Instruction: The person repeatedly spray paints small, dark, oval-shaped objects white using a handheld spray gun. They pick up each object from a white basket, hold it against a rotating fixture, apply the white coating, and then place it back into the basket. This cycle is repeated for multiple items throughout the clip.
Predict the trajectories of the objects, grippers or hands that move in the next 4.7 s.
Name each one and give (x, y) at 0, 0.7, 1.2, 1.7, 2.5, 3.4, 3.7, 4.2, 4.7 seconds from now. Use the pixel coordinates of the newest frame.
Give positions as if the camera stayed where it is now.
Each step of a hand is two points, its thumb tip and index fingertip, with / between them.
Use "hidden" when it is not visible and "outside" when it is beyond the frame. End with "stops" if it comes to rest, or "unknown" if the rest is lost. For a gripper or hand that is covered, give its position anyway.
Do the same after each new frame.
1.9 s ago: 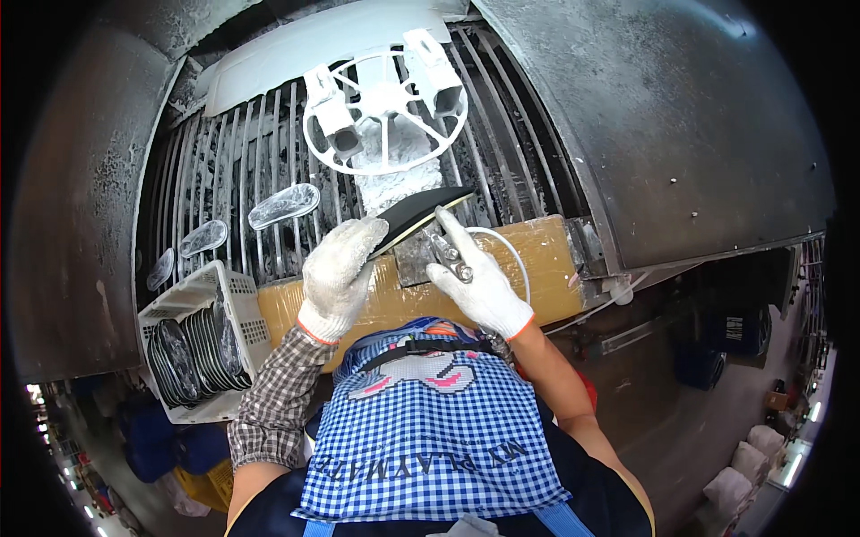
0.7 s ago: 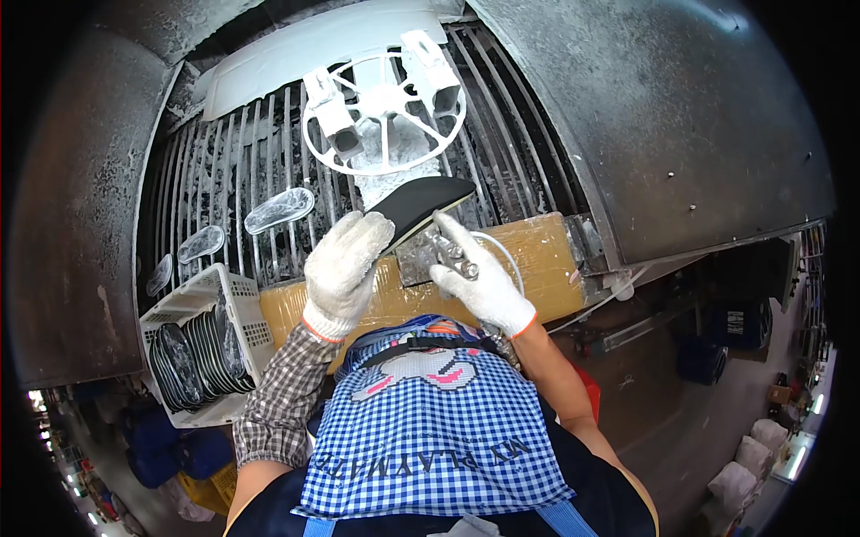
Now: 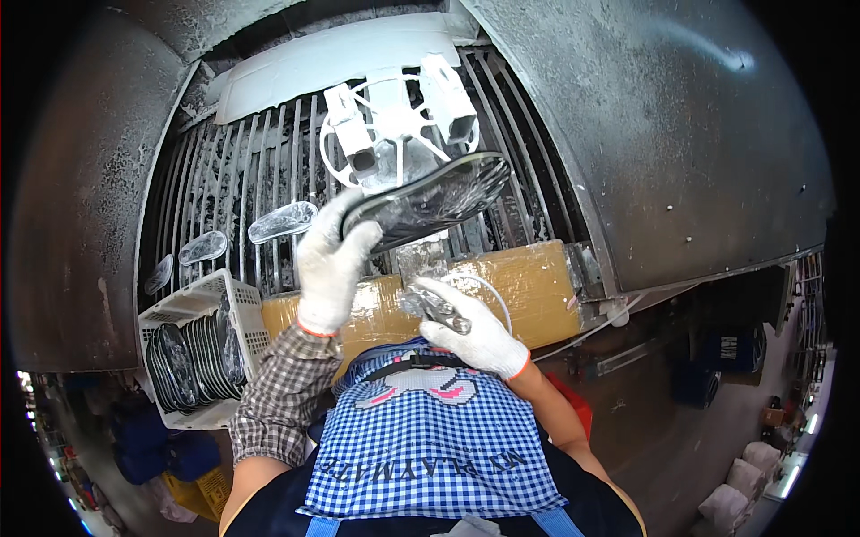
metal spray gun: (435, 306) (484, 283) (484, 283) (497, 271) (424, 148) (497, 147) (516, 151) (545, 152) (556, 174)
plastic-topped bunch of shoe soles: (427, 201) (391, 76) (388, 82) stops
left hand: (374, 227)/(361, 191) (325, 72)/(329, 57) (321, 85)/(316, 79) (292, 110)/(288, 108) (388, 199)/(397, 182) (370, 201)/(384, 186) (359, 199)/(373, 184) (332, 196)/(347, 183) (361, 203)/(373, 195)
right hand: (426, 329)/(417, 282) (469, 297)/(476, 259) (469, 295)/(473, 260) (487, 279)/(492, 247) (405, 165)/(406, 108) (484, 155)/(489, 116) (506, 152)/(510, 118) (542, 148)/(544, 119) (554, 176)/(555, 139)

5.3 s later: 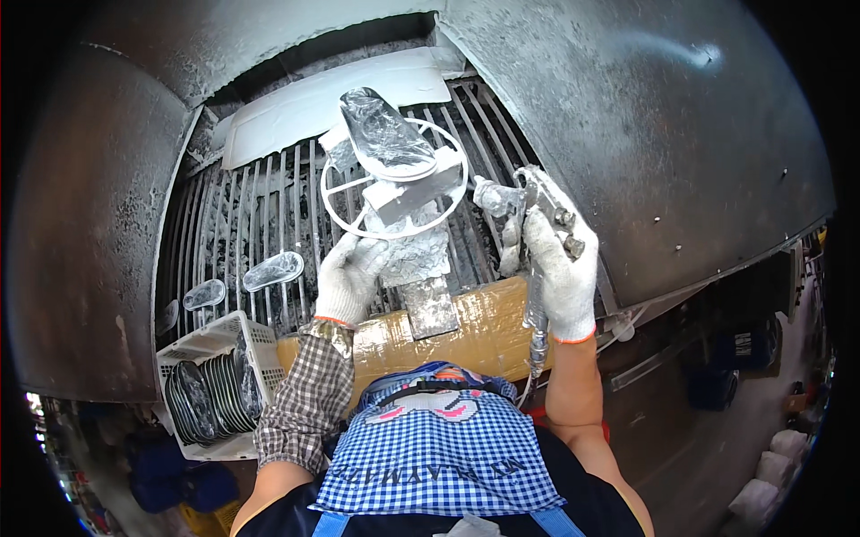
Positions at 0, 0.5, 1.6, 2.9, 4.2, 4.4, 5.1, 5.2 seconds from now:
metal spray gun: (529, 211) (511, 215) (499, 163) (517, 176) (506, 179) (529, 185) (554, 211) (546, 217)
left hand: (348, 237)/(363, 230) (313, 224)/(330, 220) (279, 194)/(297, 194) (328, 237)/(359, 229) (330, 235)/(356, 228) (326, 235)/(354, 228) (342, 237)/(356, 241) (357, 242)/(374, 246)
right hand: (533, 210)/(531, 175) (507, 220)/(502, 179) (487, 166)/(495, 135) (507, 179)/(510, 148) (495, 190)/(506, 152) (521, 186)/(533, 151) (551, 219)/(555, 181) (547, 223)/(550, 184)

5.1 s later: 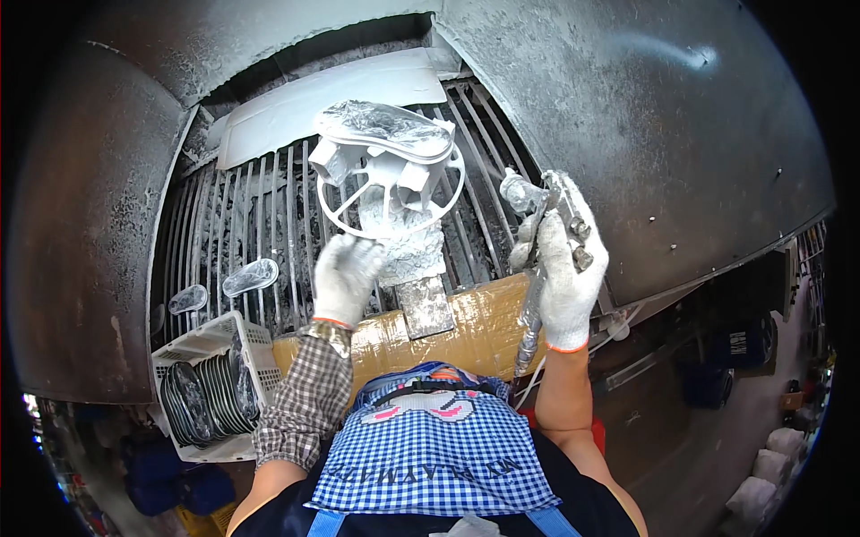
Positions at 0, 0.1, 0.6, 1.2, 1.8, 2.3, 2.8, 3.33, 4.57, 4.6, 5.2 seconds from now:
metal spray gun: (550, 211) (542, 217) (528, 222) (480, 209) (504, 186) (460, 203) (495, 247) (518, 298) (480, 318) (481, 319) (473, 307)
white wheel-shaped turntable: (391, 183) (389, 181) (392, 182) (392, 184) (392, 185) (390, 188) (390, 185) (373, 183) stops
plastic-topped bunch of shoe soles: (384, 130) (384, 130) (384, 130) (384, 130) (384, 130) (384, 130) (384, 130) (370, 138) (313, 289) (311, 285) (275, 276)
left hand: (337, 237)/(352, 241) (353, 242)/(370, 246) (322, 238)/(348, 231) (290, 216)/(313, 211) (276, 197)/(295, 193) (347, 235)/(362, 227) (351, 239)/(368, 231) (395, 155)/(401, 153) (323, 285)/(329, 282) (321, 283)/(328, 280) (290, 314)/(298, 303)
right hand: (547, 218)/(550, 181) (543, 222)/(546, 184) (530, 227)/(530, 186) (476, 216)/(473, 178) (497, 193)/(499, 158) (449, 217)/(458, 171) (490, 255)/(498, 214) (506, 315)/(522, 280) (471, 331)/(474, 315) (472, 332)/(475, 317) (468, 324)/(470, 307)

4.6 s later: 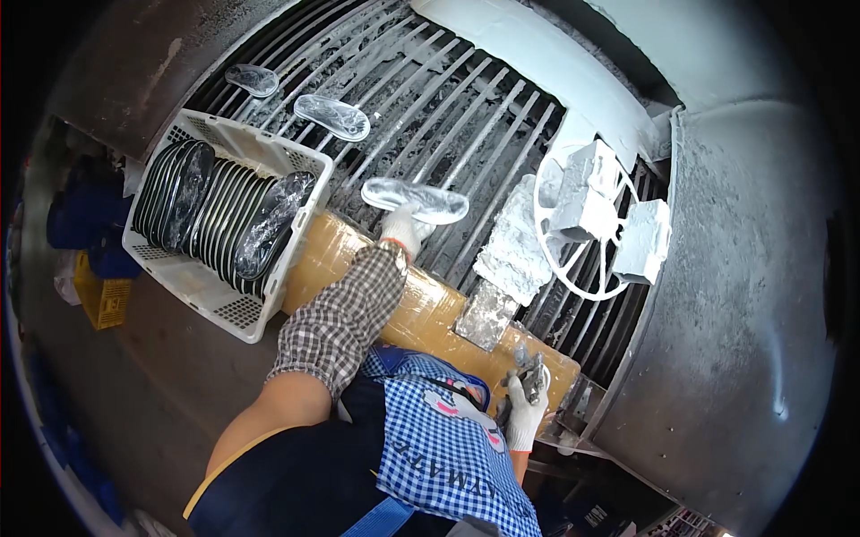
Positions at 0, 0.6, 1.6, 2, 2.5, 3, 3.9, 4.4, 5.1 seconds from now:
metal spray gun: (529, 373) (529, 356) (498, 345) (488, 343) (482, 338) (486, 344) (493, 348) stops
plastic-topped bunch of shoe soles: (415, 200) (366, 155) stops
stack of black shoe soles: (191, 185) (191, 185) (191, 185) (182, 191) (187, 184) (192, 189) (254, 220) (266, 208) (264, 201)
left hand: (415, 201)/(420, 201) (398, 225)/(405, 215) (195, 219)/(159, 208) (191, 225)/(164, 211) (191, 222)/(155, 199) (191, 214)/(162, 202) (238, 227)/(255, 228) (255, 217)/(250, 205) (266, 222)/(249, 200)
right hand: (515, 377)/(524, 366) (514, 365)/(524, 352) (486, 352)/(498, 340) (476, 350)/(489, 340) (473, 350)/(481, 340) (475, 353)/(483, 346) (479, 356)/(491, 348) (485, 359)/(494, 347) (487, 356)/(494, 348)

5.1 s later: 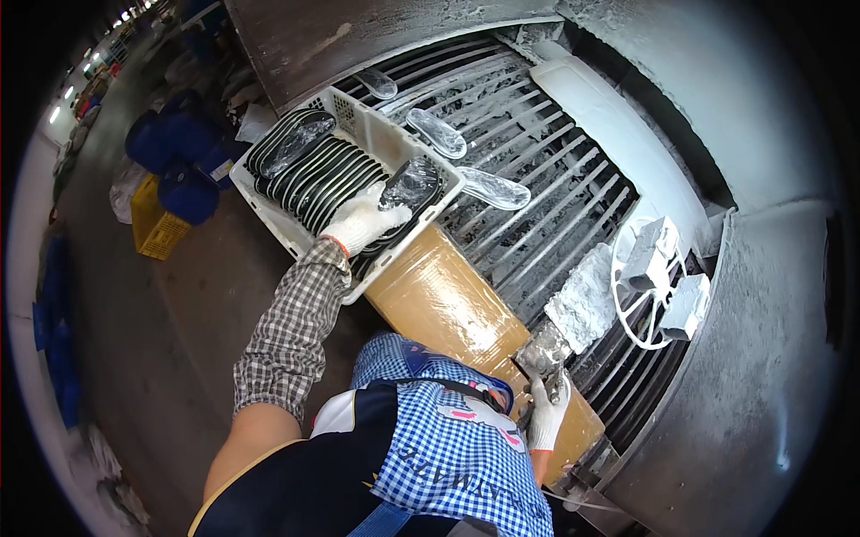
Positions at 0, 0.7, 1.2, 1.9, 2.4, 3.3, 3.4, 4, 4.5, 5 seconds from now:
metal spray gun: (550, 375) (553, 378) (555, 378) (550, 382) (539, 376) (552, 374) (557, 378) (564, 385) (560, 388) (563, 403)
plastic-topped bunch of shoe soles: (297, 144) (297, 144) (297, 144) (297, 144) (311, 142) (427, 181) (440, 188) (455, 196) (448, 186) (670, 310)
stack of black shoe soles: (407, 195) (405, 213) (405, 213) (405, 213) (405, 213) (405, 213) (405, 213) hidden hidden hidden
stack of black shoe soles: (274, 145) (274, 145) (284, 135) (291, 136) (319, 156) (414, 203) (422, 210) (443, 221) stops
left hand: (402, 212)/(383, 188) (379, 181)/(385, 186) (283, 163)/(255, 143) (284, 168)/(260, 143) (293, 170)/(278, 149) (366, 178)/(373, 184) (376, 178)/(381, 186) (388, 182)/(358, 188) (353, 148)/(352, 154) (524, 222)/(530, 187)
right hand: (540, 376)/(546, 372) (544, 383)/(548, 377) (544, 382)/(552, 374) (533, 384)/(542, 381) (528, 379)/(535, 373) (541, 378)/(545, 375) (544, 381)/(547, 379) (554, 388)/(556, 382) (551, 392)/(556, 380) (554, 402)/(570, 392)

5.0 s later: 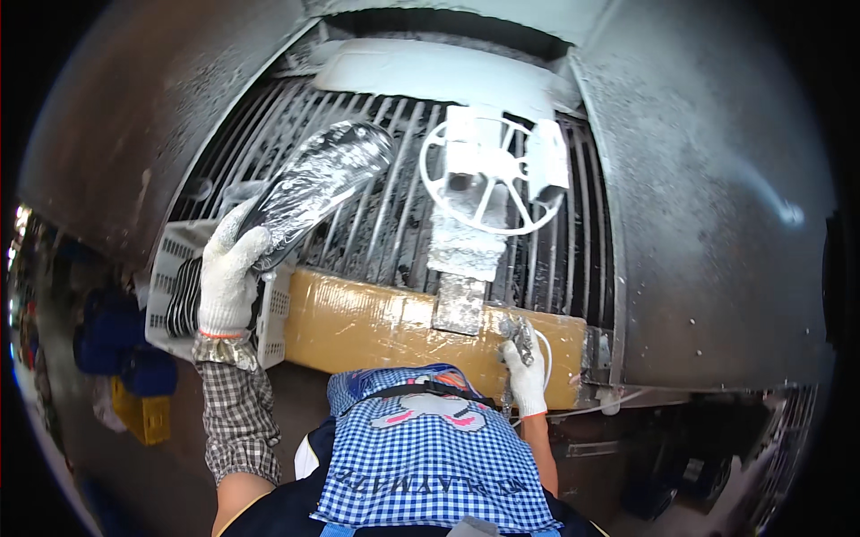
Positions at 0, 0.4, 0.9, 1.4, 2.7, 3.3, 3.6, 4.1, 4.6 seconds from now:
metal spray gun: (520, 338) (533, 355) (539, 360) (539, 355) (557, 216) (566, 222) (588, 224) (589, 228) (625, 236)
plastic-topped bunch of shoe soles: (312, 189) (493, 134) (522, 125) (515, 126) stops
left hand: (261, 231)/(262, 198) (426, 108)/(428, 96) (474, 93)/(471, 92) (445, 99)/(440, 95) (477, 237)/(491, 223) (479, 237)/(491, 225) (479, 239)/(493, 231) (481, 236)/(494, 230) (459, 229)/(473, 225)
right hand: (507, 345)/(522, 323) (520, 359)/(537, 338) (527, 365)/(542, 343) (528, 359)/(543, 338) (548, 224)/(563, 184) (559, 232)/(573, 198) (580, 229)/(594, 199) (583, 235)/(595, 205) (620, 236)/(634, 211)

